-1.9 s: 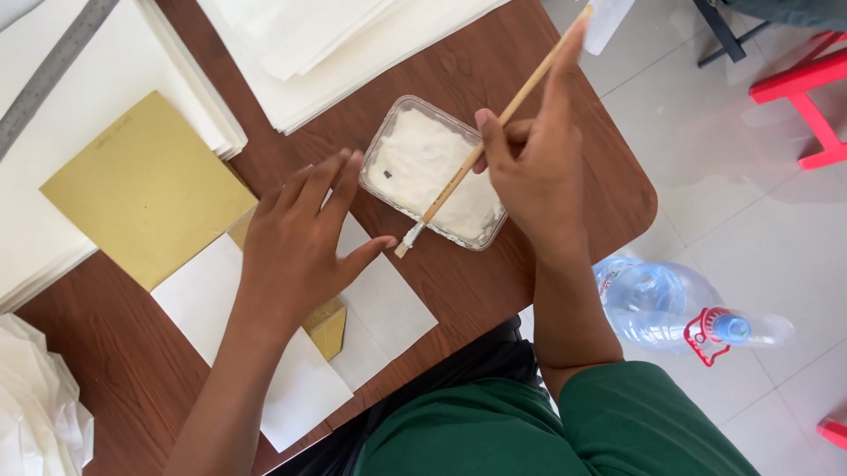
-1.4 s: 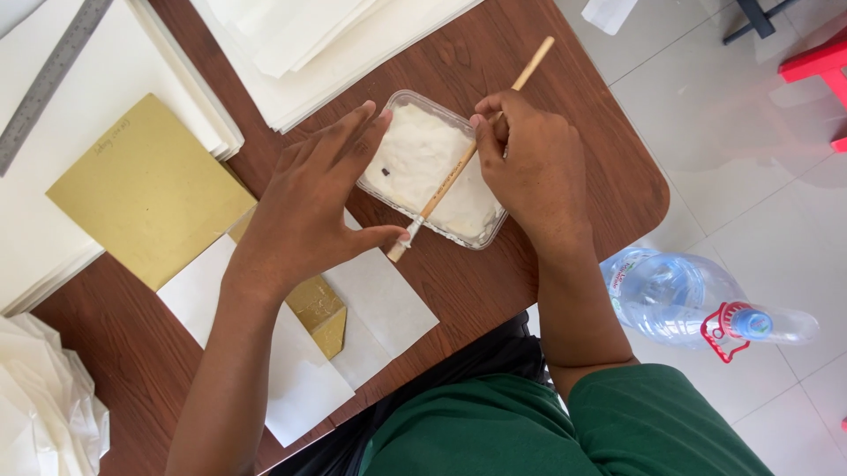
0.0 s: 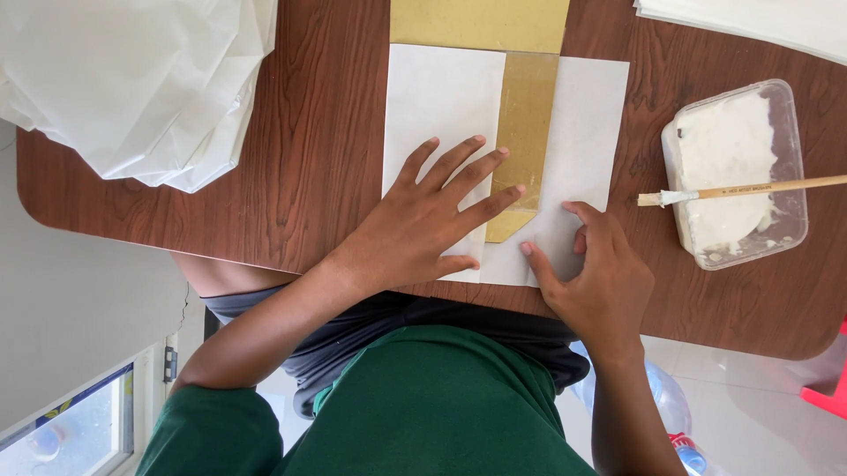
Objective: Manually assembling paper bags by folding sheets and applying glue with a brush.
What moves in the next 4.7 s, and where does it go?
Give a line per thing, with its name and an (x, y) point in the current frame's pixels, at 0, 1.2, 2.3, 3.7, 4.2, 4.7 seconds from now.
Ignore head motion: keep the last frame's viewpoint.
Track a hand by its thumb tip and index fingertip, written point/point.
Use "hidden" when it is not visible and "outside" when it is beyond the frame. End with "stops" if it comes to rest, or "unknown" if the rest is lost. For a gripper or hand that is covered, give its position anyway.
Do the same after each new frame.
white paper sheet: (500, 165) (500, 165) (481, 175) (489, 173) (471, 180) (466, 178)
left hand: (473, 267)/(521, 191) (443, 244)/(448, 154) (433, 302)/(436, 202) (424, 227)/(446, 182) (419, 229)/(440, 184) (414, 229)/(436, 175)
right hand: (529, 243)/(571, 208) (569, 231)/(610, 196) (556, 94)/(546, 32) (540, 127)/(607, 53) (539, 247)/(612, 184) (525, 242)/(542, 221)

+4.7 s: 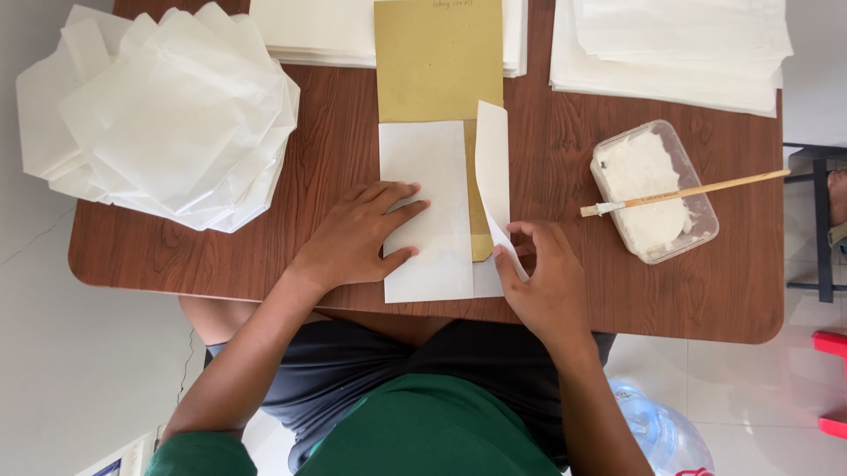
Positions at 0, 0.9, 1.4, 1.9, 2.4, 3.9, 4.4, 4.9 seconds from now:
left hand: (410, 251)/(423, 208) (429, 200)/(443, 161) (438, 203)/(450, 150) (439, 189)/(451, 143) (443, 188)/(452, 135) stops
right hand: (499, 249)/(510, 233) (473, 167)/(481, 175) (469, 160)/(476, 176) (469, 163)/(476, 177) (458, 168)/(467, 178) (474, 173)/(478, 181) (468, 174)/(471, 181) (465, 173)/(470, 181)

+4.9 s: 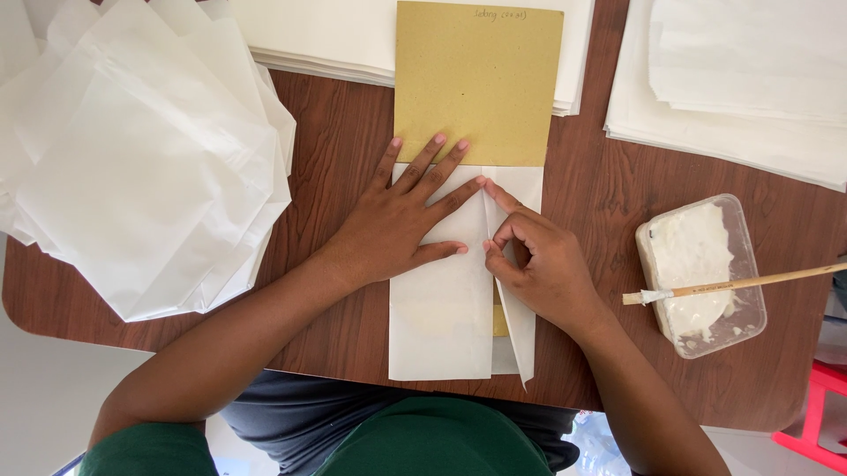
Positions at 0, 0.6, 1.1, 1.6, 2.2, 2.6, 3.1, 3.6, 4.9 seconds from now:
left hand: (467, 247)/(480, 180) (467, 247)/(479, 176) (474, 243)/(484, 173) (471, 220)/(483, 169) (471, 215)/(482, 168) (470, 216)/(481, 168) (470, 217)/(480, 168) (469, 218)/(475, 163) (482, 248)/(478, 193)
right hand: (493, 243)/(499, 255) (495, 244)/(502, 256) (495, 245)/(500, 256) (526, 321)/(527, 282) (484, 374)/(491, 381) (477, 372)/(477, 377) (480, 366)/(475, 371) (499, 372)/(492, 359) (530, 456)/(517, 372)

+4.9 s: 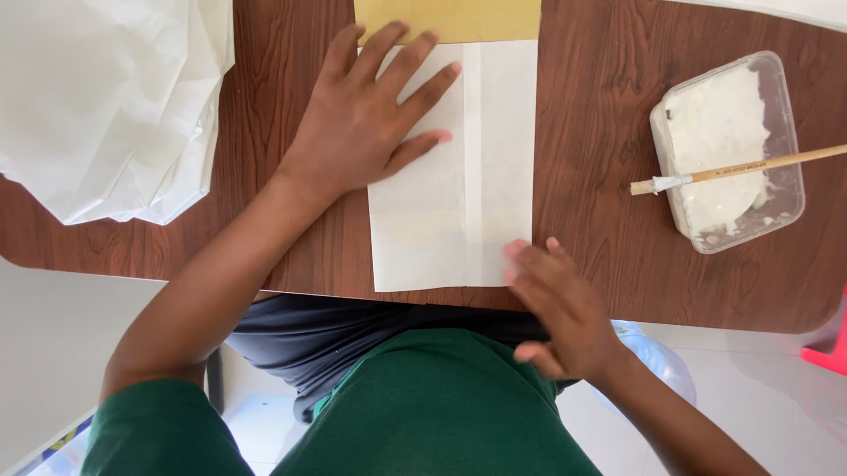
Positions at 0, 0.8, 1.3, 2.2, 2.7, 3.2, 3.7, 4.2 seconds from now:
white paper sheet: (451, 165) (442, 170) (442, 167) (434, 165) (436, 159) stops
left hand: (457, 136)/(449, 70) (414, 291)/(447, 256) (386, 249)/(428, 222) (380, 231)/(404, 189) (424, 195)/(418, 180) (433, 151)/(432, 163) (433, 138)/(434, 145) (432, 137)/(436, 140)
right hand: (519, 354)/(505, 272) (540, 253)/(526, 241) (539, 256)/(519, 246) (489, 212)/(491, 215) (458, 187)/(474, 193) (463, 157)/(466, 173) (451, 146)/(450, 147) (450, 136)/(455, 151)

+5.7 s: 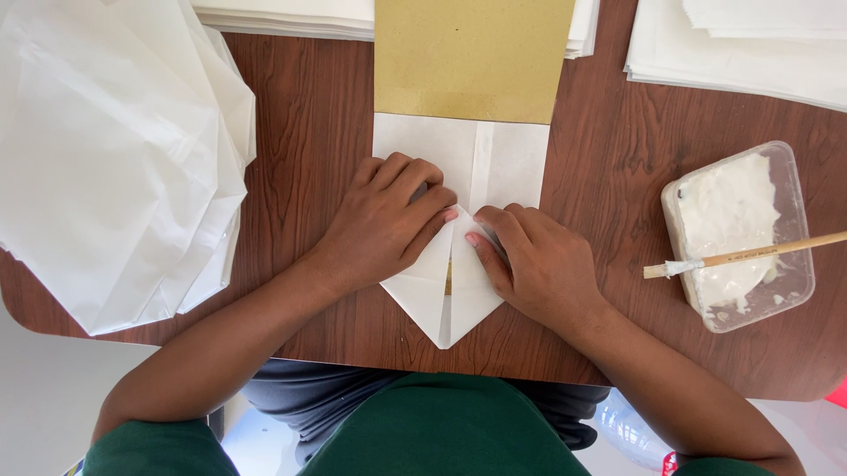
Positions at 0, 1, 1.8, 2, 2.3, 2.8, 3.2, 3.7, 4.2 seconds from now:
left hand: (451, 210)/(448, 206) (436, 234)/(457, 192) (408, 242)/(439, 227) (411, 239)/(439, 224) (410, 247)/(439, 224) (392, 296)/(441, 219) (408, 248)/(440, 216) (412, 244)/(449, 218) (408, 251)/(424, 221)
right hand: (479, 233)/(480, 217) (476, 232)/(477, 222) (476, 231)/(479, 222) (477, 229)/(477, 223) (478, 237)/(456, 219) (476, 238)/(446, 209) (468, 237)/(448, 211) (418, 400)/(379, 320) (459, 325)/(445, 305)

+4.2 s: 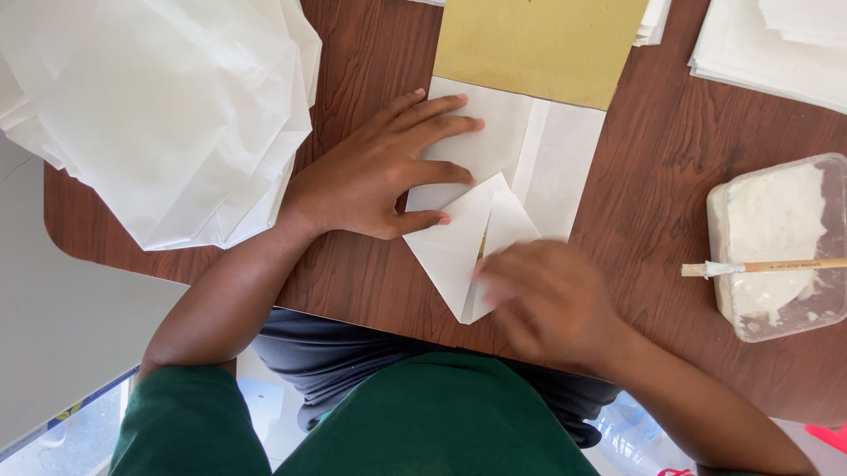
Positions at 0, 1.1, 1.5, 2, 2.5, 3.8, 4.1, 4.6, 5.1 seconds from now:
left hand: (451, 216)/(470, 189) (449, 210)/(457, 211) (447, 209)/(450, 213) (444, 214)/(458, 217) (451, 224)/(458, 222) (453, 219)/(464, 218) (470, 224)/(469, 227) (462, 221)/(457, 222) (465, 234)/(468, 226)
right hand: (493, 295)/(481, 273) (522, 222)/(524, 221) (525, 228)/(530, 227) (523, 228)/(518, 227) (515, 233)/(520, 232) (514, 231)/(514, 218) (506, 230)/(504, 221) (504, 221)/(511, 224) (500, 243)/(508, 220)

